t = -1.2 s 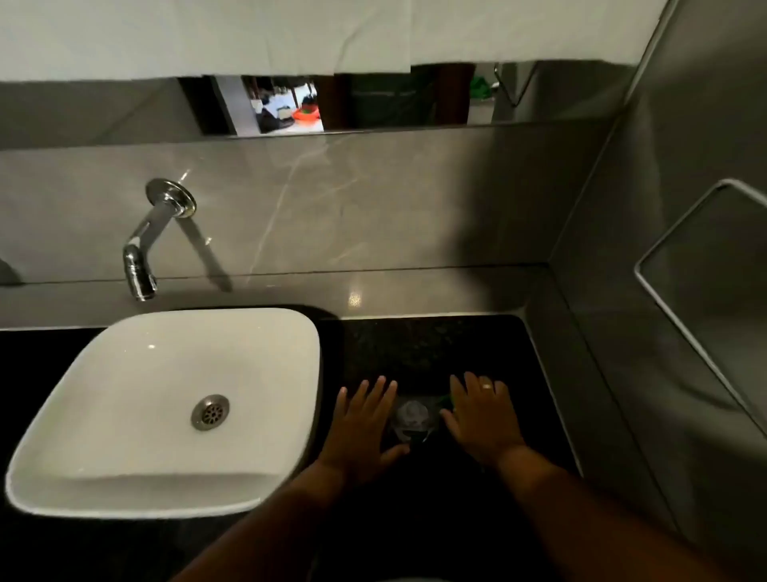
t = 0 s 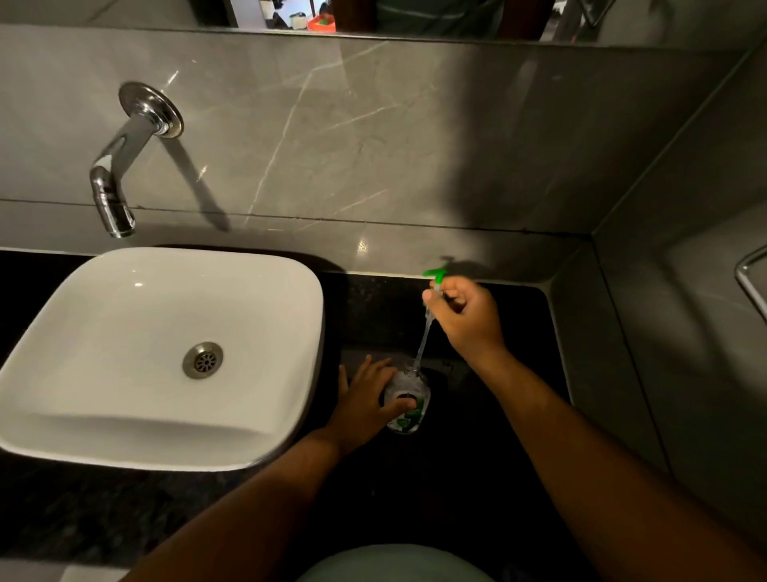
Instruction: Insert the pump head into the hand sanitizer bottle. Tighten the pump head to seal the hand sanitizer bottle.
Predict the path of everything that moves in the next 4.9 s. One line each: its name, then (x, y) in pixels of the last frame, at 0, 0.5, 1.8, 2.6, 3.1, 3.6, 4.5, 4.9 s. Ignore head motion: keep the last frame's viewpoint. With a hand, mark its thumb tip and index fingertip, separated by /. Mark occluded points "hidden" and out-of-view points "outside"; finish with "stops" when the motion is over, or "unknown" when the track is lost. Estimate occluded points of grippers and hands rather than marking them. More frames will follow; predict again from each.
green pump head with dip tube: (435, 282) (415, 352) (414, 363) (420, 361) (422, 366) (414, 361) (419, 356) (423, 370)
left hand: (413, 396)/(402, 369) (413, 401)/(403, 367) (416, 407)/(401, 372) (416, 409)/(404, 376) (421, 413)/(411, 377) (416, 411)/(408, 378) (413, 402)/(398, 367) (420, 405)/(405, 371)
right hand: (426, 293)/(431, 293) (401, 366)/(415, 361) (407, 383)/(426, 339) (401, 380)/(421, 339) (399, 390)/(428, 345) (394, 384)/(413, 352) (400, 362)/(431, 392) (413, 385)/(434, 353)

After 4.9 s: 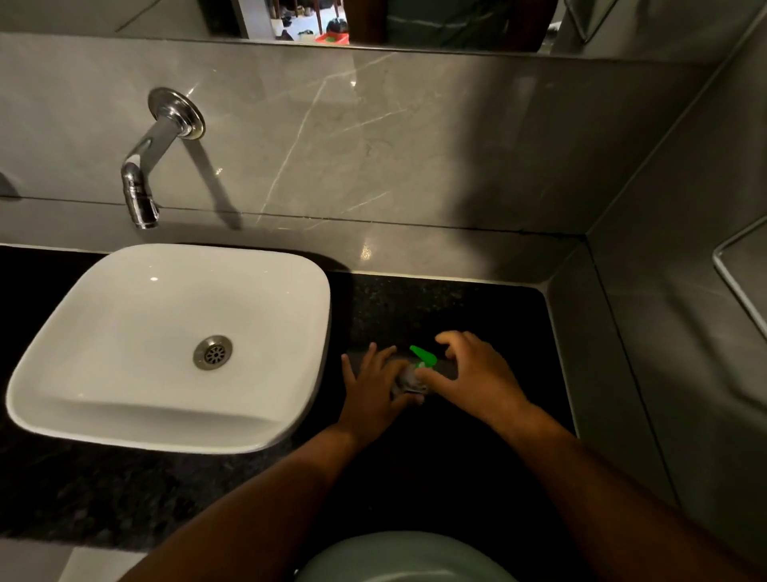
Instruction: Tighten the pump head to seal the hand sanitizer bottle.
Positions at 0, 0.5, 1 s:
right hand: (416, 372)/(436, 344) (419, 377)/(409, 359) (429, 387)/(423, 366)

